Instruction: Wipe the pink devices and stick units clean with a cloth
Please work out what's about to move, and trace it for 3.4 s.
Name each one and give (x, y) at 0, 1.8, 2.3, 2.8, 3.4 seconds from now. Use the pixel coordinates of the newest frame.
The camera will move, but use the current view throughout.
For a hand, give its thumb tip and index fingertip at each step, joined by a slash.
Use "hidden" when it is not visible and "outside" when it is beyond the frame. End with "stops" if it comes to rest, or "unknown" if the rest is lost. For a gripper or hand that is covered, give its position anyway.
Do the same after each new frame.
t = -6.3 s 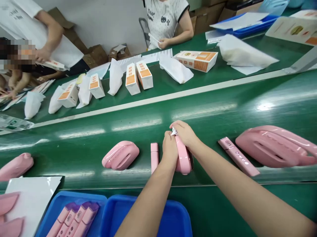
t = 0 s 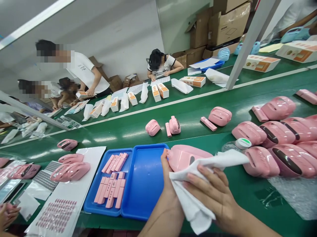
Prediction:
white cloth: (203, 184) (211, 170) (210, 148) (193, 140) (174, 159)
pink device with cartoon print: (187, 160) (182, 166) (189, 159) (189, 167) (147, 157)
left hand: (172, 146)/(204, 156) (162, 149)/(167, 153) (207, 185)/(211, 168) (176, 160)/(179, 156) (139, 158)/(145, 156)
right hand: (197, 197)/(185, 184) (209, 167)/(196, 161) (201, 155)/(197, 148) (195, 145)/(190, 143) (166, 144)/(169, 152)

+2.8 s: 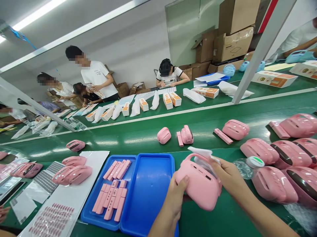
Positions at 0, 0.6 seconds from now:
white cloth: (203, 154) (181, 171)
pink device with cartoon print: (199, 183) (153, 166)
left hand: (186, 174)/(187, 169) (145, 167)/(150, 166)
right hand: (205, 159)/(199, 156) (173, 156)/(176, 164)

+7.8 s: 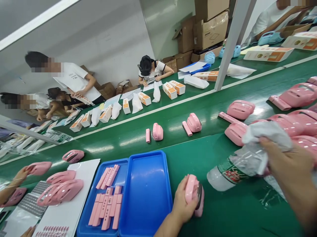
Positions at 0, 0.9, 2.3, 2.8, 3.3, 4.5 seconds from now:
white cloth: (266, 140) (190, 208) (188, 160) (202, 171) (176, 169) (223, 221)
pink device with cartoon print: (194, 195) (170, 195) (178, 177) (174, 171) hidden (174, 183)
clear plastic bottle: (237, 169) (227, 159) stops
left hand: (197, 200)/(190, 177) (169, 194)/(178, 180) (157, 168)/(164, 161) (158, 169)/(163, 161) unknown
right hand: (256, 141)/(254, 139) outside/(170, 196) (191, 177)/(185, 159) (205, 176)/(199, 161) (184, 191)/(174, 173) (202, 217)/(199, 191)

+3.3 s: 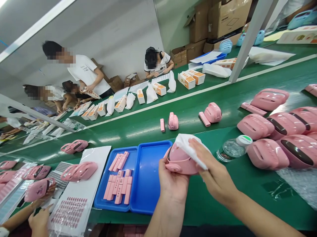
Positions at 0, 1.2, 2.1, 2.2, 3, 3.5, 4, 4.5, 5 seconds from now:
white cloth: (189, 147) (235, 185) (271, 207) (264, 201) (267, 210) (260, 206) (245, 201) (263, 207) (269, 229)
pink device with cartoon print: hidden (187, 159) (204, 167) (204, 167) (206, 168) (204, 168) (203, 166) (199, 167) (202, 169)
right hand: (195, 167)/(188, 149) (214, 183)/(212, 163) (242, 179)/(240, 172) (233, 191)/(242, 181) (237, 190)/(254, 188) (242, 189)/(237, 182) (237, 178)/(235, 182) (241, 171)/(243, 179) (225, 187)/(239, 197)

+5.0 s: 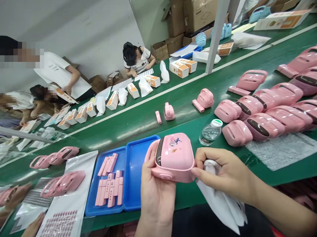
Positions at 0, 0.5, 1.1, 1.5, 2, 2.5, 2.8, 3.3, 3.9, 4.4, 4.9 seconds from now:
white cloth: (222, 197) (225, 200) (230, 199) (224, 183) (224, 179) (234, 178) (232, 168) (238, 132) (226, 141) (224, 146) (224, 146)
pink device with cartoon print: (173, 158) (173, 159) (173, 158) (183, 164) (188, 172) (189, 170) stops
clear plastic bottle: (210, 133) (210, 133) (210, 133) (210, 133) (210, 133) (210, 133) (210, 133) (214, 129) (187, 132) (186, 129) (188, 130)
left hand: (156, 154)/(156, 142) (156, 155)/(157, 142) (156, 154)/(157, 142) (186, 166)/(176, 152) (187, 172)/(179, 158) (209, 159)/(209, 167) (191, 141)/(195, 138) (220, 140)/(212, 126) (187, 142)/(195, 126) (187, 133)/(195, 126) (185, 135)/(195, 126)
right hand: (191, 169)/(202, 176) (193, 171)/(208, 176) (196, 167)/(199, 171) (199, 154)/(200, 162) (202, 151)/(195, 147) (205, 156)/(201, 141) (228, 149)/(220, 144) (244, 133)/(243, 123) (235, 129)/(220, 125) (244, 133)/(223, 128) (240, 133)/(219, 130)

